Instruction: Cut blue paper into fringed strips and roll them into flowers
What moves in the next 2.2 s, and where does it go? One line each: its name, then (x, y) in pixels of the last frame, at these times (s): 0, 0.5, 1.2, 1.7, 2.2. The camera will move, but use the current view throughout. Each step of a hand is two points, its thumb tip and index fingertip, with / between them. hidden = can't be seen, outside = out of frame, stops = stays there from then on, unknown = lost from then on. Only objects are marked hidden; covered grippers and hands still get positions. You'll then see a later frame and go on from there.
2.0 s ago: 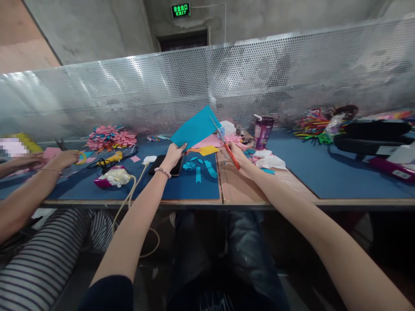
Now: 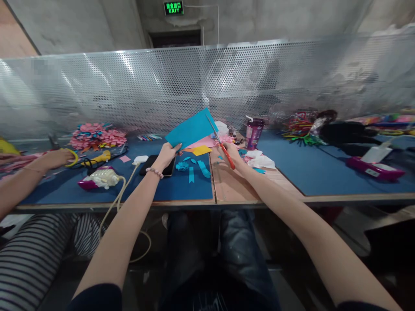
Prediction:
large blue paper sheet: (191, 130) (192, 131) (194, 132) (187, 131) (165, 154)
red-handled scissors: (220, 144) (221, 144) (222, 145) (222, 143) (230, 145)
left hand: (184, 145)/(183, 144) (185, 145)/(185, 144) (186, 146)/(185, 145) (181, 143)/(180, 146) (189, 150)/(191, 136)
right hand: (218, 148)/(222, 152) (216, 147)/(219, 149) (219, 146)/(223, 150) (217, 146)/(220, 146) (225, 145)/(227, 143)

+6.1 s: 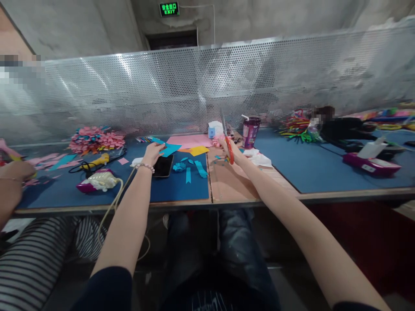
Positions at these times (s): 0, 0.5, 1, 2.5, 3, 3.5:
narrow blue paper strip: (156, 141) (179, 131) (186, 124) (191, 121) stops
left hand: (167, 144)/(163, 145) (182, 133)/(179, 135) (189, 124)/(188, 127) (195, 122)/(192, 124) stops

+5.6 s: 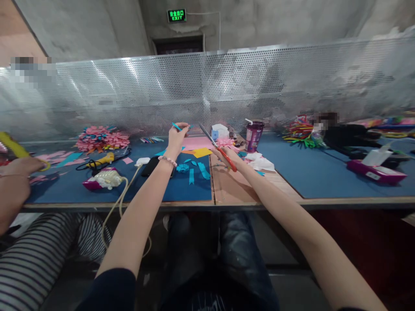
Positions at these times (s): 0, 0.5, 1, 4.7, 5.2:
narrow blue paper strip: (178, 128) (188, 128) (190, 127) (192, 122) (192, 122)
left hand: (188, 127)/(187, 125) (192, 127)/(193, 125) (197, 127)/(197, 123) (199, 125)/(196, 118) (200, 123)/(197, 117)

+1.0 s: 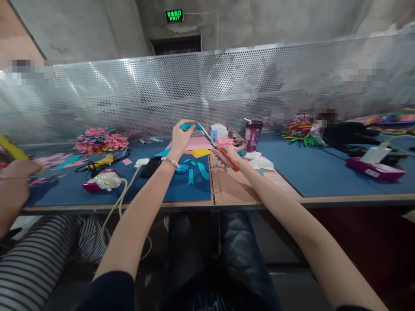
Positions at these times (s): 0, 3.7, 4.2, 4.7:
red-handled scissors: (219, 149) hidden hidden (233, 139)

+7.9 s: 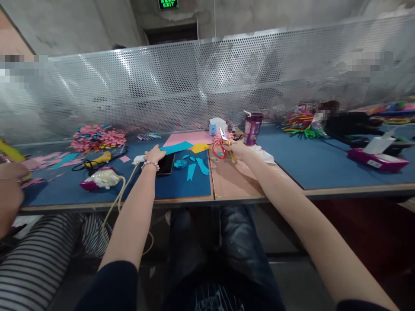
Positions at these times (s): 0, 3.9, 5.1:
large blue paper sheet: (176, 148) (185, 120) (187, 120)
left hand: (169, 152)/(162, 148) (175, 132)/(176, 131) (177, 133)/(177, 131)

